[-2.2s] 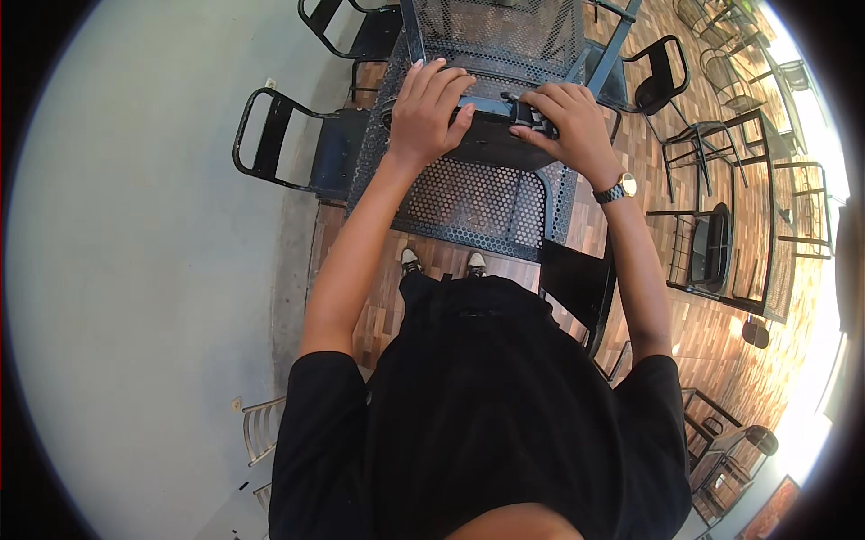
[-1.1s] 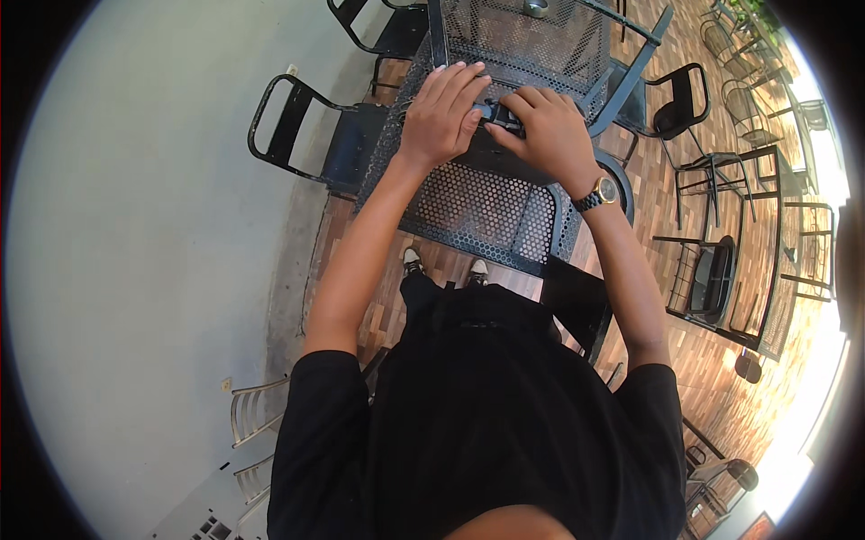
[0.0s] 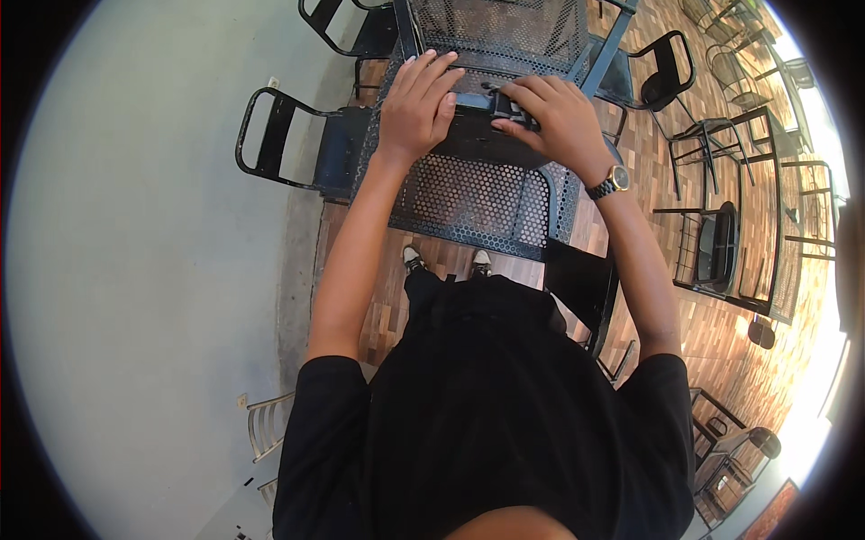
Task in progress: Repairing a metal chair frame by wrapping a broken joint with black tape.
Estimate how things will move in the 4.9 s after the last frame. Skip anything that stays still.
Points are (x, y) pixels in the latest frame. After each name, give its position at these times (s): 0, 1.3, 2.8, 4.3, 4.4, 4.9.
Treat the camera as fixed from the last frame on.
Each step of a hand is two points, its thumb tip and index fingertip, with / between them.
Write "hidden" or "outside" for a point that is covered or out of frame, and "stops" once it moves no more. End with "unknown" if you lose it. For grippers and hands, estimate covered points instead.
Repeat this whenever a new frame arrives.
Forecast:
black metal chair frame with chipped paint: (491, 86) (461, 75) (458, 66) (477, 79) (481, 79) (489, 80)
small black sanding block: (515, 108) (489, 104) (467, 99) (504, 109) (489, 106) (543, 118)
left hand: (452, 91)/(459, 69) (437, 92)/(467, 61) (452, 54)/(467, 41) (458, 71)/(458, 37) (454, 73)/(451, 40) unknown
right hand: (500, 122)/(505, 87) (470, 107)/(485, 84) (457, 104)/(473, 75) (489, 117)/(505, 91) (476, 112)/(491, 87) (534, 128)/(533, 95)

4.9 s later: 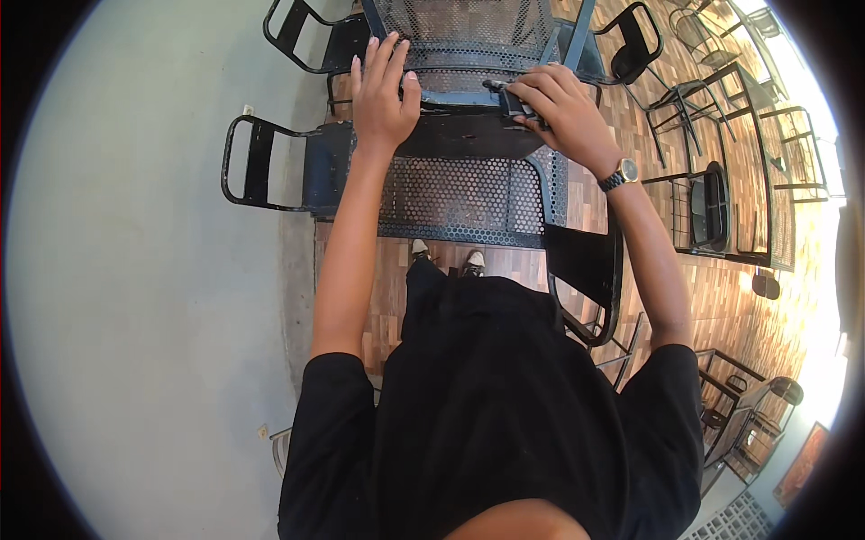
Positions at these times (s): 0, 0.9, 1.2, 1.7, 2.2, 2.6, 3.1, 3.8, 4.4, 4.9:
black metal chair frame with chipped paint: (465, 76) (479, 75) (478, 75) (458, 59) (436, 47) (412, 56) (402, 67) (408, 72) (396, 66) (398, 67)
small black sanding block: (523, 105) (455, 100) (451, 98) (422, 85) (427, 64) (431, 80) (455, 90) (473, 101) (452, 89) (442, 91)
right hand: (516, 117)/(510, 85) (430, 113)/(438, 88) (423, 110)/(434, 89) (395, 86)/(419, 82) (402, 56)/(430, 61) (406, 70)/(433, 63) (427, 92)/(452, 73) (441, 100)/(472, 84) (438, 79)/(463, 71) (425, 88)/(448, 67)

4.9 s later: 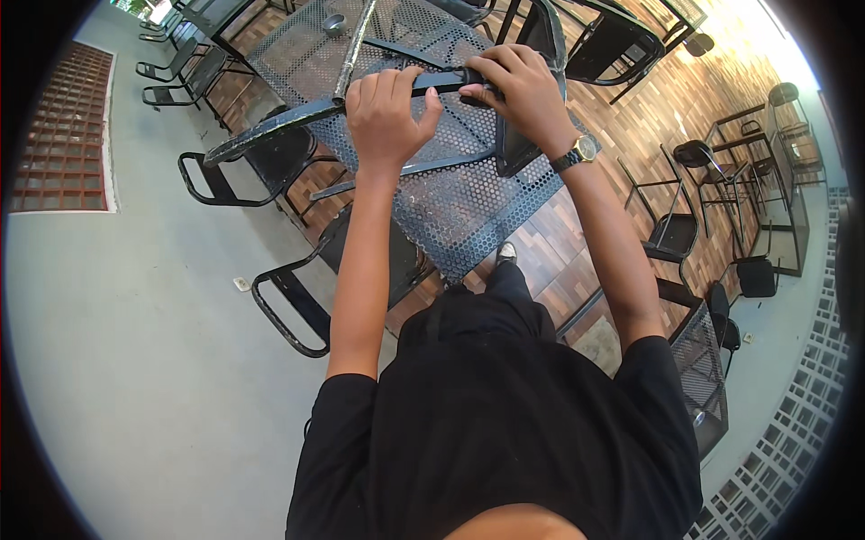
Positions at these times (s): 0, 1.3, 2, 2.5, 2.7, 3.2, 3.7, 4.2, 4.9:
black metal chair frame with chipped paint: (427, 89) (441, 86) (435, 85) (429, 99) (425, 94) (417, 96) (410, 100) (420, 97) (415, 92)
small black sanding block: (482, 84) (470, 81) (420, 88) (439, 90) (447, 85) (387, 95) (429, 81) (383, 93) (399, 91)
left hand: (428, 89)/(417, 73) (415, 98)/(398, 75) (406, 99)/(399, 73) (338, 119)/(322, 86) (352, 114)/(328, 83) (361, 118)/(338, 78) (365, 116)/(344, 75) (369, 114)/(344, 73) (364, 120)/(343, 77)
right hand: (465, 91)/(470, 62) (459, 96)/(456, 67) (412, 98)/(415, 75) (432, 92)/(430, 63) (443, 91)/(440, 64) (379, 96)/(377, 72) (418, 86)/(421, 61) (364, 96)/(372, 72) (374, 100)/(396, 71)

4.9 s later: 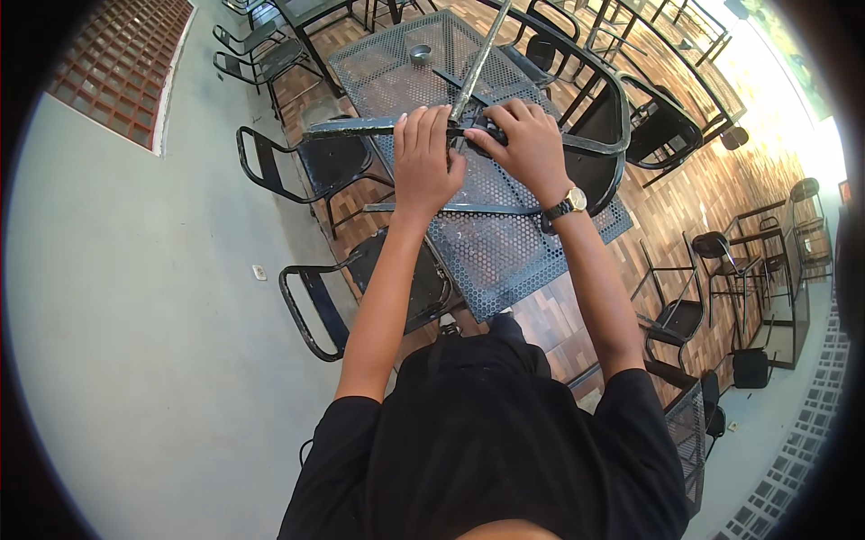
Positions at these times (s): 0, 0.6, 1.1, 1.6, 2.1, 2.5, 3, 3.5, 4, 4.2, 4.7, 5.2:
small black sanding block: (489, 132) (516, 135) (466, 128) (509, 130) (462, 127) (462, 125) (471, 125) (476, 124) (471, 123) (467, 125) stops
right hand: (467, 134)/(490, 115) (502, 142)/(513, 117) (449, 136)/(472, 120) (493, 141)/(506, 120) (456, 137)/(470, 116) (458, 138)/(468, 115) (463, 136)/(467, 113) (465, 134)/(468, 109) (452, 132)/(473, 115) stops

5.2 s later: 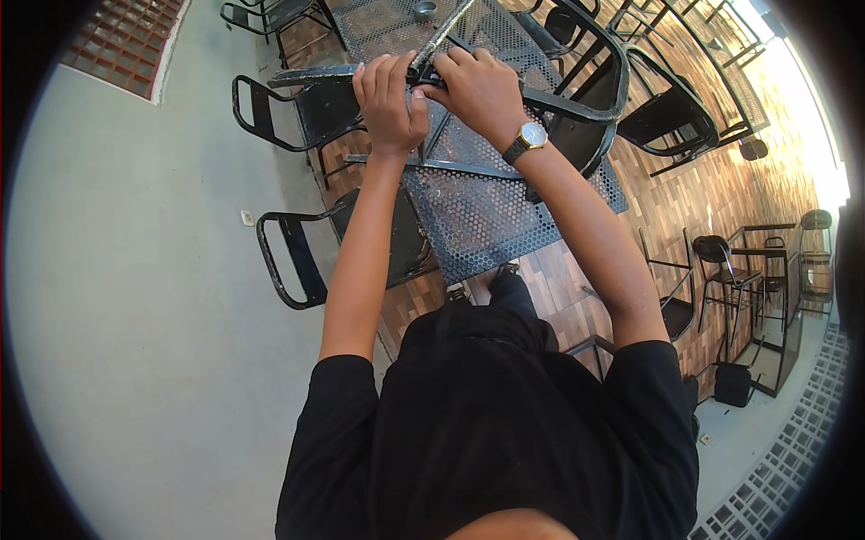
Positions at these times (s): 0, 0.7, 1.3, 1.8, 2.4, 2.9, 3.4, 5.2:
black metal chair frame with chipped paint: (484, 103) (484, 103) (483, 104) (483, 102) (481, 102) (491, 94) (493, 90) (537, 72)
small black sanding block: (439, 78) (440, 78) (441, 77) (440, 76) (436, 79) (449, 81) (552, 57) outside
left hand: (420, 89)/(413, 53) (421, 89)/(414, 53) (421, 89)/(413, 53) (420, 90)/(415, 52) (420, 90)/(412, 53) (420, 83)/(407, 56) (420, 70)/(394, 59) outside
right hand: (422, 88)/(445, 69) (420, 87)/(444, 67) (418, 85)/(443, 68) (418, 83)/(443, 66) (418, 83)/(441, 68) (441, 95)/(441, 65) (546, 57)/(530, 46) outside

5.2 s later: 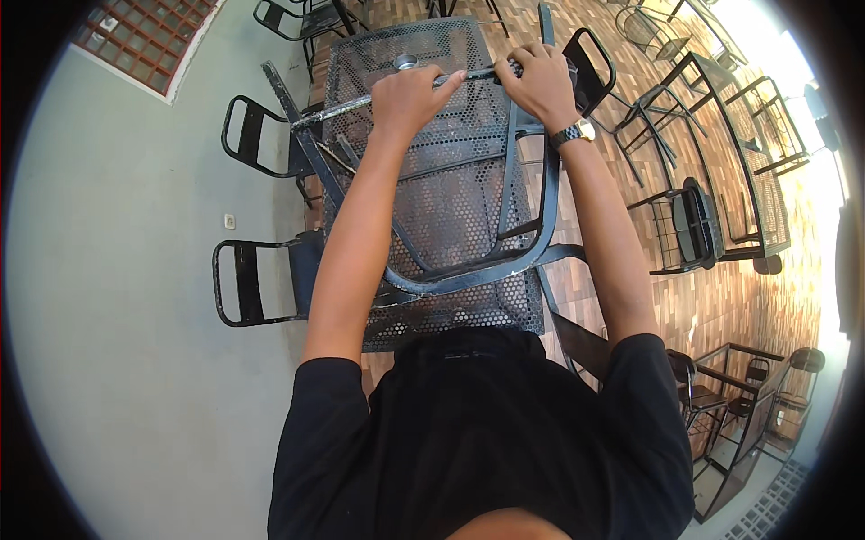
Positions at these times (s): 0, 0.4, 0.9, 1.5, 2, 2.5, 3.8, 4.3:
small black sanding block: (518, 72) (514, 70) (514, 73) (504, 77) (479, 80) (476, 81) (466, 80) (446, 81)
left hand: (462, 74)/(433, 79) (465, 78)/(428, 85) (467, 78)/(433, 79) (452, 65)/(429, 81) (445, 74)/(427, 78) (436, 72)/(423, 83) (429, 83)/(420, 79) (427, 83)/(419, 78)
right hand: (499, 60)/(512, 52) (497, 64)/(507, 54) (499, 64)/(504, 54) (497, 56)/(507, 58) (471, 56)/(482, 64) (474, 60)/(485, 61) (465, 81)/(457, 57) (436, 92)/(440, 59)

